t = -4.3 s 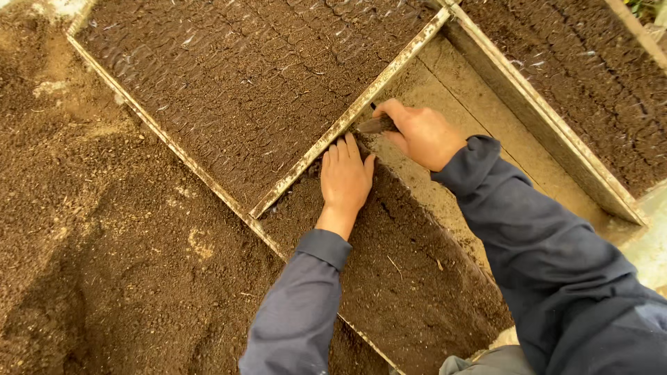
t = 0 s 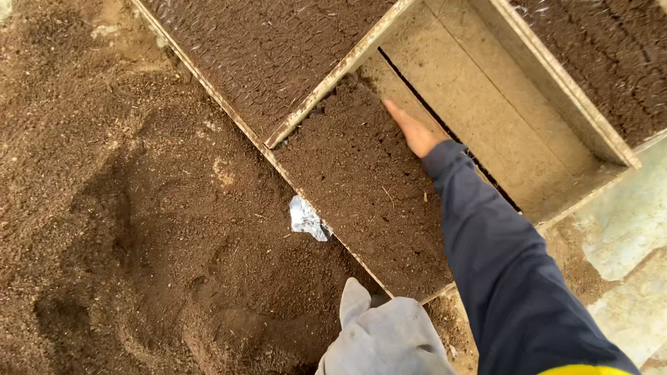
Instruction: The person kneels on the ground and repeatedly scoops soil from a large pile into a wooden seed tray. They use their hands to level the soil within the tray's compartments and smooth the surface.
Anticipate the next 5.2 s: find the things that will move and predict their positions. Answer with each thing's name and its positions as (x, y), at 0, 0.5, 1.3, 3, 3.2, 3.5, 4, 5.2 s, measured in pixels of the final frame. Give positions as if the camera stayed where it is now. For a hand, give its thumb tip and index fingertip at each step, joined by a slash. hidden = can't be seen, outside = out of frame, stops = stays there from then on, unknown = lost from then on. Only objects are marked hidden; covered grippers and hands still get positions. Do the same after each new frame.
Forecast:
stack of whitish plastic bags: (305, 217) (305, 217) (305, 217) (290, 203) (280, 209) (287, 195) stops
small clear plastic seedling bag: hidden hidden hidden hidden hidden (229, 344) (206, 326) (204, 305)
right hand: (396, 113)/(385, 104) (462, 208)/(450, 186) (477, 224)/(490, 233) (249, 198)/(248, 197) (237, 212)/(236, 210) (222, 334)/(223, 328) (219, 316)/(214, 308) outside

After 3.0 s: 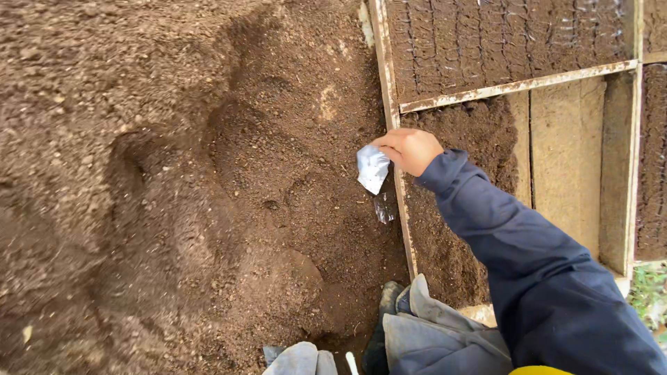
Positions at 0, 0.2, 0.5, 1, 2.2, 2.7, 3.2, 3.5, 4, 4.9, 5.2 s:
small clear plastic seedling bag: hidden hidden (372, 292) (316, 261) (269, 231) (272, 249) hidden hidden hidden (287, 224) (289, 231)
right hand: (382, 148)/(375, 145) (379, 157)/(375, 154) (376, 282)/(366, 274) (316, 253)/(304, 242) (85, 28)/(66, 21) (263, 196)/(243, 179) (310, 168)/(295, 168) (343, 165)/(331, 159) (284, 194)/(265, 178) (323, 219)/(322, 199) (287, 244)/(288, 214)

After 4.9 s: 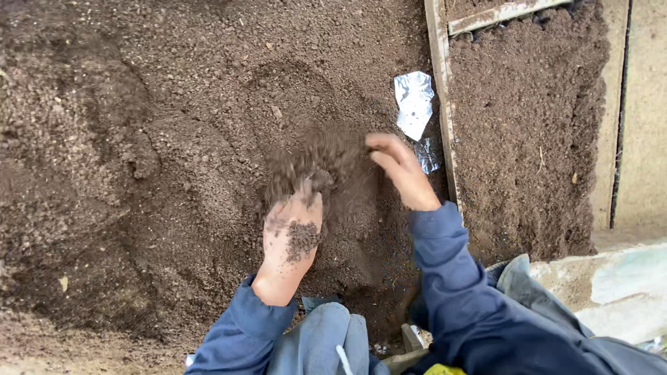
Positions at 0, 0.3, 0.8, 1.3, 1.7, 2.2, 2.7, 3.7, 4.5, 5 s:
stack of whitish plastic bags: (414, 104) (414, 104) (414, 104) (414, 104) (414, 104) (414, 104) (414, 104) (400, 147) (418, 128) (418, 128)
small clear plastic seedling bag: (318, 182) (320, 190) (325, 203) (330, 220) (439, 246) (591, 248) (600, 249) stops
small clear plastic seedling bag: hidden hidden hidden hidden hidden hidden hidden (339, 193) (307, 202) (302, 200)
left hand: (312, 225)/(316, 215) (317, 212)/(313, 208) (305, 205)/(303, 184) (310, 186)/(334, 181) (413, 223)/(380, 185) (414, 229)/(396, 204) (368, 232)/(376, 225) (320, 197)/(326, 200) (306, 213)/(306, 210) (305, 219)/(303, 223)
right hand: (358, 177)/(356, 155) (318, 203)/(319, 171) (343, 166)/(331, 166) (339, 221)/(334, 207) (444, 254)/(434, 219) (597, 260)/(580, 241) (467, 135)/(454, 123) (405, 165)/(411, 143) (389, 195)/(387, 178) (356, 148)/(333, 135)

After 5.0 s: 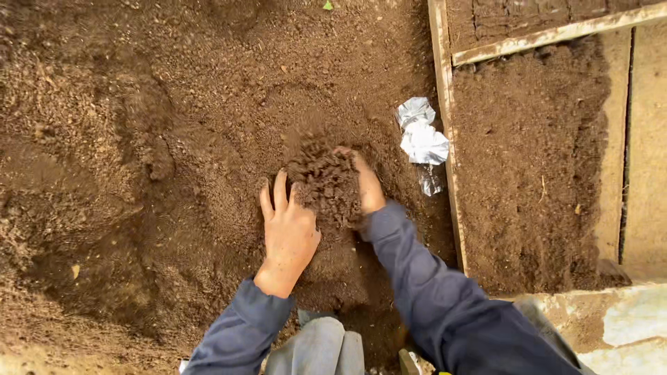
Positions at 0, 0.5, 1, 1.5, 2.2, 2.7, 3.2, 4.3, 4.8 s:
small clear plastic seedling bag: (306, 203) (304, 202) (302, 200) (306, 199) (311, 198) (300, 212) (357, 213) (612, 267) (612, 267)
small clear plastic seedling bag: (415, 111) (415, 111) (415, 111) (415, 111) (415, 111) (415, 111) (415, 111) (415, 111) (363, 198)
left hand: (309, 223)/(307, 228) (311, 213)/(306, 214) (293, 233)/(296, 213) (311, 216)/(307, 195) (322, 241)/(309, 210) (308, 216)/(299, 204) (351, 218)/(340, 189) (365, 251)/(377, 226) (360, 237)/(334, 200)
right hand: (361, 156)/(339, 144) (332, 167)/(322, 156) (315, 146)/(308, 136) (321, 176)/(309, 172) (347, 181)/(347, 158) (315, 193)/(318, 174) (376, 245)/(379, 205) (477, 150)/(454, 123) (371, 210)/(373, 166)

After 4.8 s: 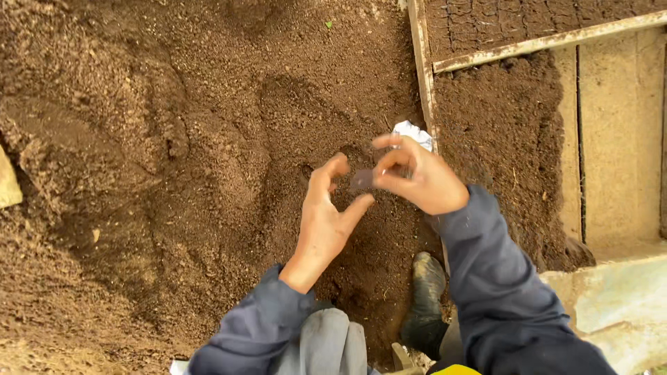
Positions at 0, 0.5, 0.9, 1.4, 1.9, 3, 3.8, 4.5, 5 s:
small clear plastic seedling bag: (364, 181) (337, 208) (311, 189) (293, 179) hidden hidden (316, 187) (320, 208) (531, 232)
left hand: (370, 201)/(344, 171) (334, 211)/(337, 212) (322, 202)/(317, 196) (316, 209)/(314, 199) (316, 192)/(302, 180) (302, 199)/(289, 175) (319, 205)/(313, 192) (314, 180)/(341, 183) (431, 209)/(404, 191)
right hand: (376, 182)/(377, 145) (334, 207)/(331, 200) (383, 205)/(386, 187) (352, 145)/(337, 137) (331, 152)/(323, 138) (320, 178)/(313, 154) (344, 168)/(346, 151) (346, 207)/(345, 190) (559, 247)/(548, 228)

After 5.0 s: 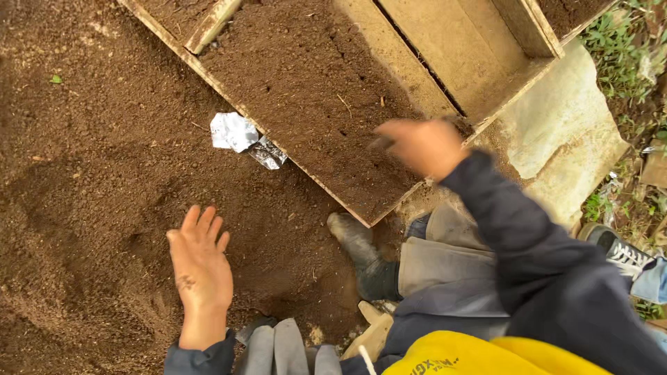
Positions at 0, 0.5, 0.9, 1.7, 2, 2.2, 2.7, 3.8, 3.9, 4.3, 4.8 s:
stack of whitish plastic bags: (233, 132) (233, 132) (233, 132) (209, 217) (192, 137) stops
small clear plastic seedling bag: (382, 144) (432, 133) hidden hidden hidden hidden hidden hidden hidden hidden hidden
small clear plastic seedling bag: hidden hidden hidden (105, 270) (105, 264) (155, 271) hidden hidden hidden (105, 264) (120, 258)
left hand: (169, 240)/(196, 211) (150, 252)/(198, 225) (129, 274)/(163, 249) (88, 277)/(103, 272) (87, 270)/(96, 269) (139, 289)/(142, 292) (129, 283)/(134, 285) (95, 285)/(105, 271) (111, 288)/(115, 276) (121, 287)/(116, 273) (140, 281)/(143, 269)
right hand: (392, 152)/(374, 140) (433, 139)/(431, 127) (226, 142)/(203, 120) (176, 228)/(158, 211) (143, 211)/(137, 193) (157, 264)/(153, 257) (153, 204)/(156, 185) (107, 212)/(82, 228) (31, 225)/(19, 235) (112, 242)/(122, 243) (156, 217)/(145, 198)

